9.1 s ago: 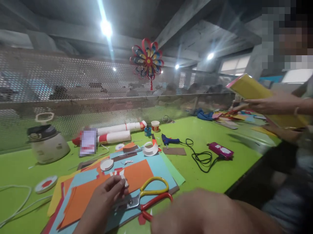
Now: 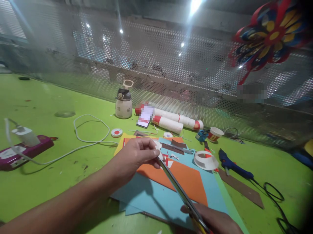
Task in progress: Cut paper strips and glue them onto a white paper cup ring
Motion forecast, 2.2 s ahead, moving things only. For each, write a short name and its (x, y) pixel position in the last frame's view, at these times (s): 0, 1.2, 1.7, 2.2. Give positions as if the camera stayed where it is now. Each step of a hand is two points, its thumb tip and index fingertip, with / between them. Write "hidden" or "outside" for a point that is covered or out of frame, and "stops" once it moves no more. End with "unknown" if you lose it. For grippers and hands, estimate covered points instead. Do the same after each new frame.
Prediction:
left hand: (163, 151)/(158, 154) (162, 149)/(157, 152) (159, 145)/(156, 150) (161, 144)/(154, 148)

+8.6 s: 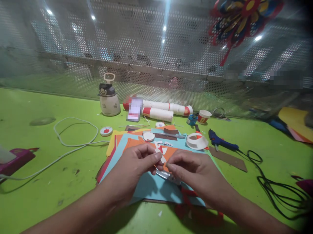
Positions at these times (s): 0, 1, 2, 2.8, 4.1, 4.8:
small white paper piece: (162, 158) (163, 163) (164, 163) (164, 166) (136, 135) (134, 134)
left hand: (165, 154)/(162, 160) (165, 157)/(163, 164) (165, 158)/(162, 165) (166, 159)/(163, 164) (141, 133)/(137, 137) (135, 128)/(136, 127)
right hand: (167, 165)/(164, 173) (167, 168)/(164, 175) (171, 168)/(166, 172) (172, 178)/(166, 181) (187, 186)/(186, 185) (192, 190)/(184, 187)

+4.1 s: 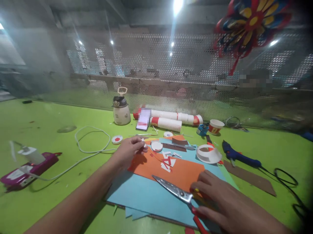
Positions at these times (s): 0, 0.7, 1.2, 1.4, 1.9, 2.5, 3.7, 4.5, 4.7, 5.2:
scissors with red and yellow handles: (190, 198) (191, 198) (204, 176) (210, 163) (209, 164) (208, 167) (201, 174) (213, 173) (206, 171) (193, 175)
red and white paper strip: hidden hidden hidden hidden hidden hidden (168, 165) (177, 171) (183, 179) (180, 189)
left hand: (149, 142)/(146, 145) (144, 137)/(145, 136) (150, 144)/(150, 143) (156, 142)/(156, 140) (160, 141)/(159, 139) (157, 141)/(157, 136) (163, 164)/(162, 171) (175, 175)/(174, 173) (179, 182)/(181, 183) (177, 189)/(183, 179)
right hand: (197, 204)/(196, 202) (204, 209)/(195, 205) (205, 183)/(195, 168) (212, 174)/(206, 158) (212, 173)/(205, 158) (210, 177)/(203, 161) (201, 183)/(193, 167) (210, 184)/(208, 198) (202, 180)/(200, 194) (185, 194)/(184, 174)

